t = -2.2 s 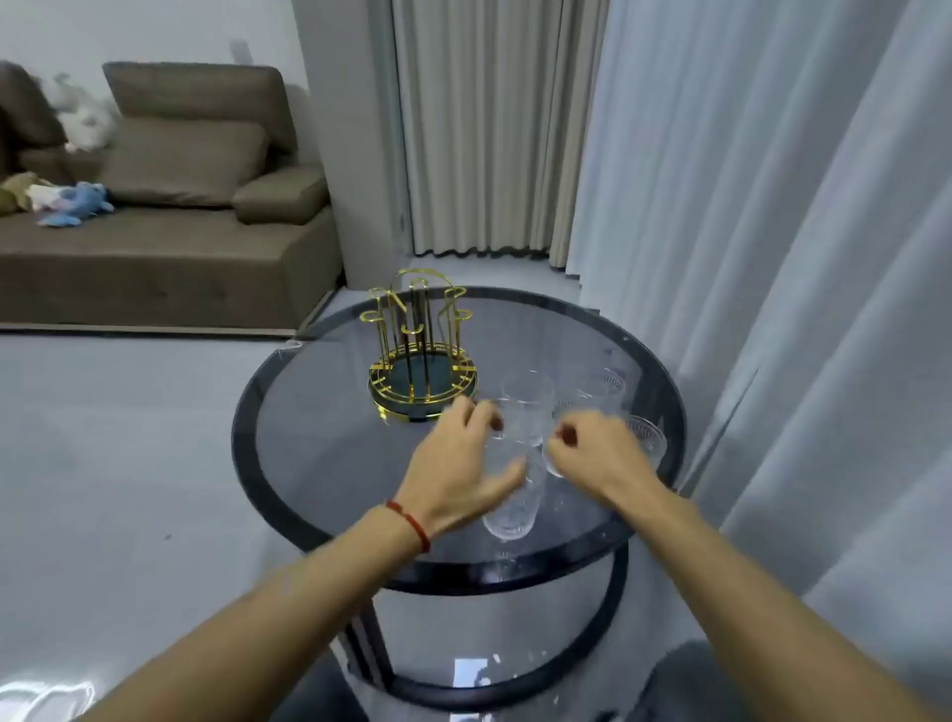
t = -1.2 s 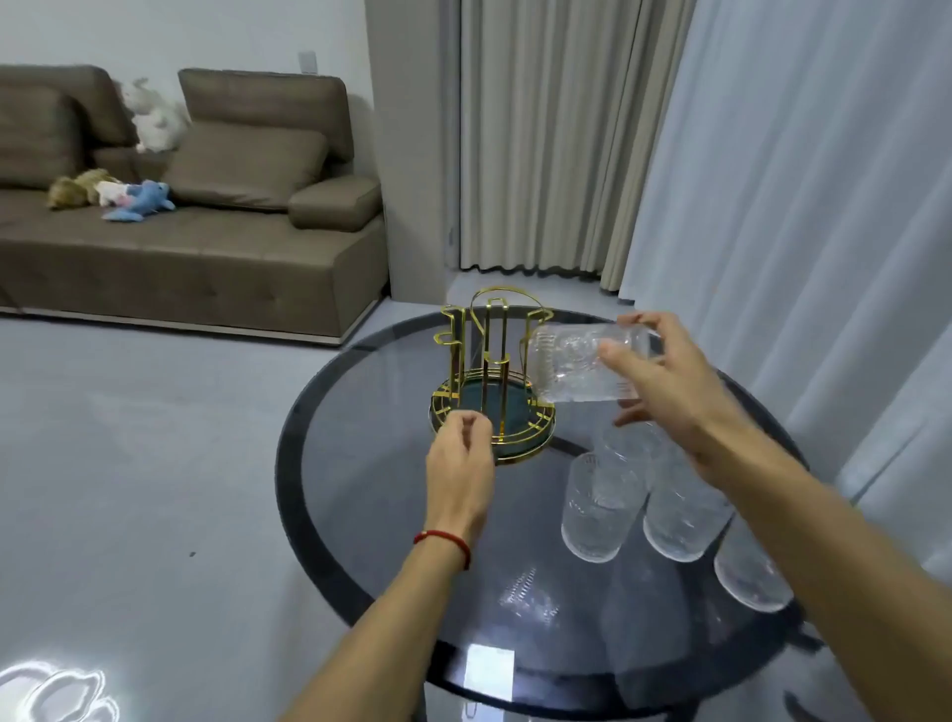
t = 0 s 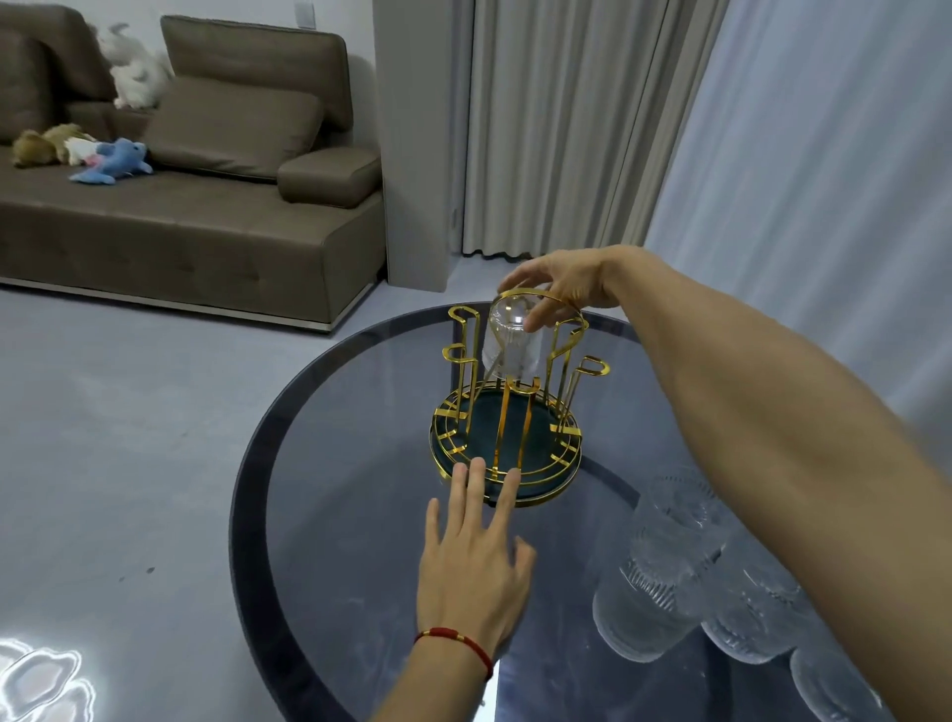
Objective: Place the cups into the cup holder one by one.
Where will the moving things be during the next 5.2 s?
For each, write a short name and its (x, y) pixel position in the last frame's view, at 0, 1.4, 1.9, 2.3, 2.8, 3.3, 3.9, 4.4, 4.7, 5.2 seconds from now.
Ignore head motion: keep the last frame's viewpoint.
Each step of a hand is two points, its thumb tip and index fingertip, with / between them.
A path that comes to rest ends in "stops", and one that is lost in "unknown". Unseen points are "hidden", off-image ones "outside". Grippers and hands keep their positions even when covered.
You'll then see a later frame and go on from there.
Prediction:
clear ribbed glass cup: (649, 598) (632, 586) (612, 504) (689, 296) (469, 273) (459, 339) (464, 348) stops
clear ribbed glass cup: (843, 679) (843, 679) (843, 679) (843, 679) (843, 679) (843, 679) (843, 679) (843, 679) (877, 664) (857, 694)
left hand: (520, 528)/(511, 461) (661, 627)/(617, 500) (586, 484)/(584, 470) (535, 540)/(517, 469) (529, 540)/(516, 469) (527, 539)/(517, 470) (525, 543)/(515, 472) (597, 595)/(604, 526) (663, 637)/(690, 574) outside/(805, 593)
right hand: (528, 330)/(499, 293) (642, 610)/(650, 528) (642, 480)/(654, 444) (708, 265)/(746, 243) (453, 245)/(493, 202) (439, 339)/(452, 286) (496, 319)/(502, 303) (848, 622)/(856, 566) (824, 665)/(935, 608) outside/(850, 597)

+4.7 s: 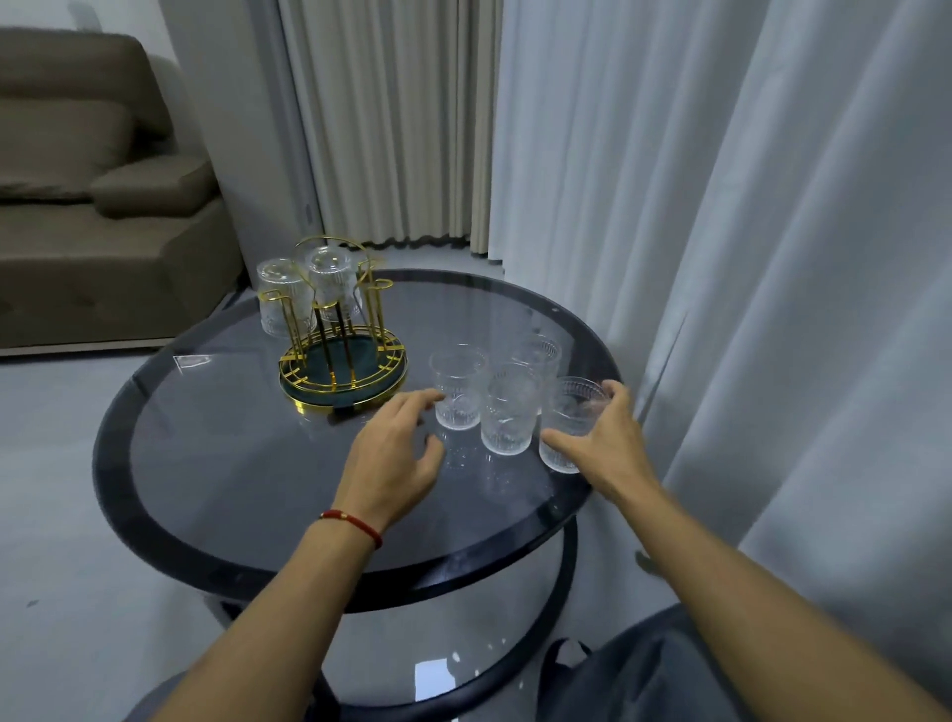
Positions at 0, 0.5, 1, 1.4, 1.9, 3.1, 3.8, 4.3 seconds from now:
clear ribbed glass cup: (571, 424) (505, 410) (407, 389) (432, 297) (393, 238) (374, 288) stops
clear ribbed glass cup: (460, 387) (460, 387) (460, 387) (460, 387) (460, 387) (460, 387) (434, 386) (373, 394)
left hand: (431, 437)/(442, 394) (508, 433)/(484, 372) (396, 389)/(407, 356) (373, 420)/(347, 380) (377, 416)/(348, 375) (374, 416)/(350, 375) (404, 412)/(389, 377) (391, 396)/(369, 388)
right hand: (539, 432)/(602, 385) (484, 449)/(501, 364) (411, 378)/(430, 332) (434, 279)/(473, 257) (385, 225)/(413, 192) (415, 280)/(418, 262) (418, 402)/(414, 334) (360, 424)/(351, 343)

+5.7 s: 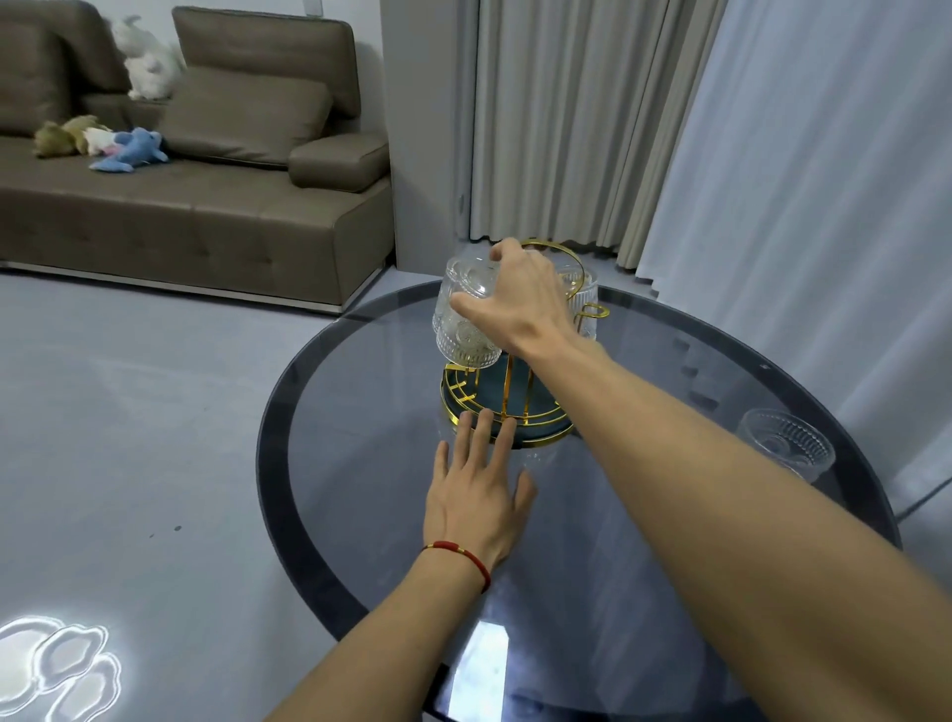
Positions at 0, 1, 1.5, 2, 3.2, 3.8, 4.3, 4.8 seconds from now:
clear ribbed glass cup: (469, 317) (467, 337) stops
clear ribbed glass cup: (752, 516) (752, 516) (752, 525) (643, 494) (594, 318) (582, 348) (592, 357) (592, 357)
clear ribbed glass cup: (781, 451) (781, 451) (781, 451) (781, 451) (781, 451) (781, 451) (781, 451) (765, 464)
left hand: (526, 466)/(507, 412) (560, 485)/(558, 422) (656, 502)/(652, 462) (656, 471)/(609, 436) (550, 471)/(516, 414) (552, 474)/(518, 415) (604, 481)/(592, 424) (633, 494)/(620, 440)
right hand: (459, 293)/(493, 259) (656, 397)/(675, 384) (712, 500)/(799, 474) (611, 520)/(644, 422) (588, 284)/(630, 251) (554, 331)/(600, 291) (666, 418)/(695, 371) (724, 481)/(784, 457)

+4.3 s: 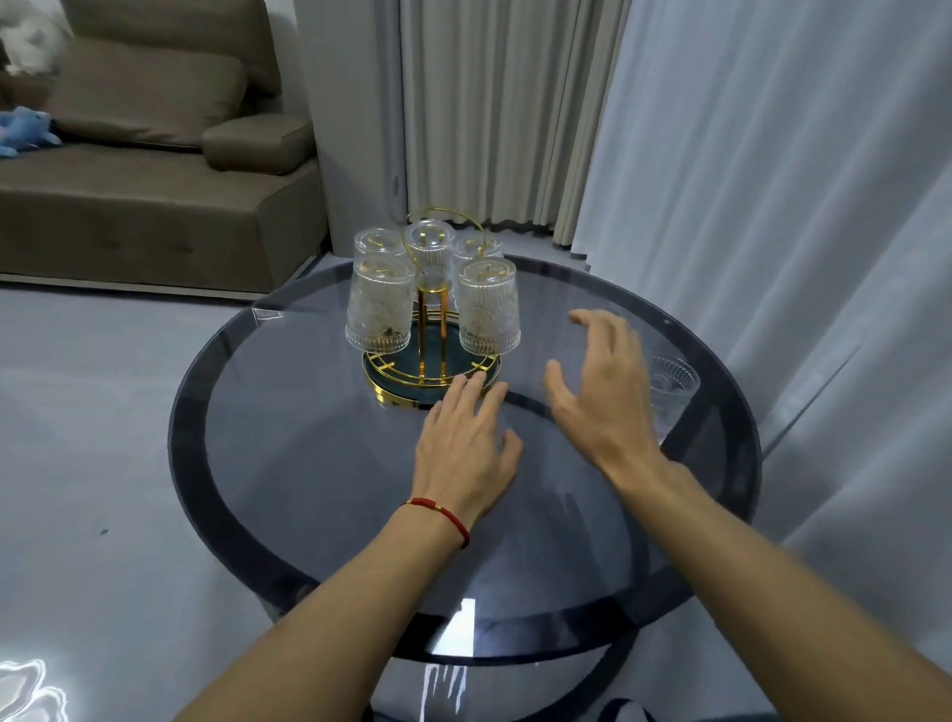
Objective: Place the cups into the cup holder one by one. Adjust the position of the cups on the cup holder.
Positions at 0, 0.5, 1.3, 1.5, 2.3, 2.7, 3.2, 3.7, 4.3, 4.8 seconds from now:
clear ribbed glass cup: (488, 307) (488, 307) (488, 307) (488, 307) (488, 307) (488, 307) (485, 334) stops
clear ribbed glass cup: (663, 396) (653, 400) (535, 388) (501, 315) (431, 309) (424, 331) stops
left hand: (509, 426)/(498, 377) (530, 433)/(521, 387) (475, 373)/(480, 377) (458, 422)/(439, 379) (474, 429)/(445, 383) (461, 441)/(441, 390) (458, 434)/(440, 394) (443, 419)/(440, 397) (440, 419)/(437, 393) (439, 420)/(435, 388)
right hand: (556, 362)/(580, 318) (617, 418)/(668, 393) (541, 381)/(565, 361) (493, 315)/(542, 265) (397, 286)/(437, 253) (389, 303)/(444, 287) (475, 318)/(501, 281) (474, 326)/(493, 276) (498, 323)/(503, 286) (517, 298)/(507, 287)

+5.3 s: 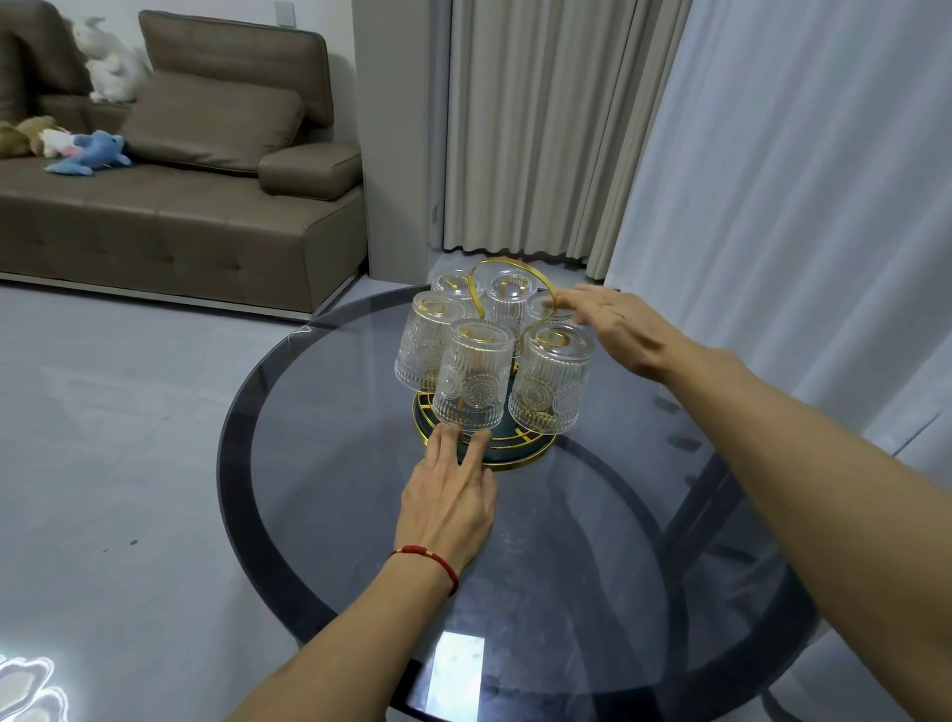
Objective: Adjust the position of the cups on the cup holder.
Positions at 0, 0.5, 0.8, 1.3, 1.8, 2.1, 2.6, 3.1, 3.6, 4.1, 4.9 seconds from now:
right hand: (576, 296)/(543, 308) (601, 299)/(566, 305) (600, 308)/(568, 304) (593, 297)/(573, 289) (524, 236)/(510, 259) (524, 222)/(506, 284) (523, 220)/(516, 273) (515, 204)/(499, 256) (460, 224)/(461, 281) (450, 220)/(454, 286) (437, 220)/(454, 282)

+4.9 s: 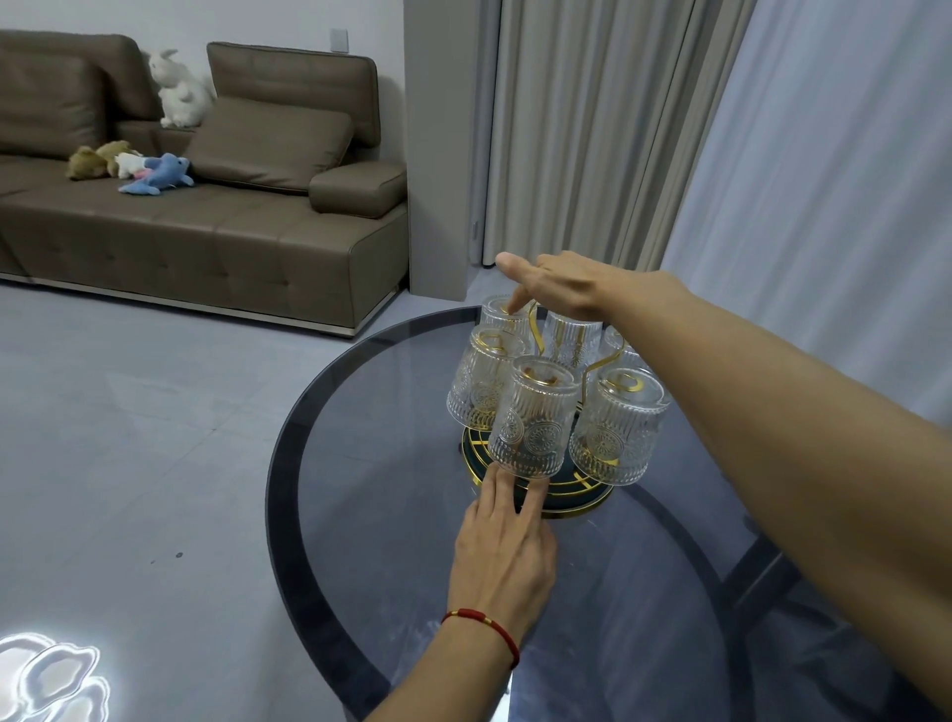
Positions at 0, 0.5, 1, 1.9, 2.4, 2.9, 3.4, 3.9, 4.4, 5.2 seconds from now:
left hand: (539, 519)/(538, 470) (540, 524)/(540, 479) (540, 527)/(539, 481) (541, 517)/(538, 472) (542, 522)/(539, 476) (539, 536)/(538, 490) (573, 557)/(543, 477) (571, 557)/(543, 478) (460, 383)/(462, 358) (492, 362)/(483, 289)
right hand: (500, 252)/(511, 313) (547, 236)/(543, 261) (480, 347)/(523, 335) (462, 358)/(514, 360) (459, 371)/(513, 366) (529, 383)/(550, 354) (508, 417)/(541, 366) (505, 421)/(536, 367) (624, 390)/(635, 342) (602, 402)/(649, 344)

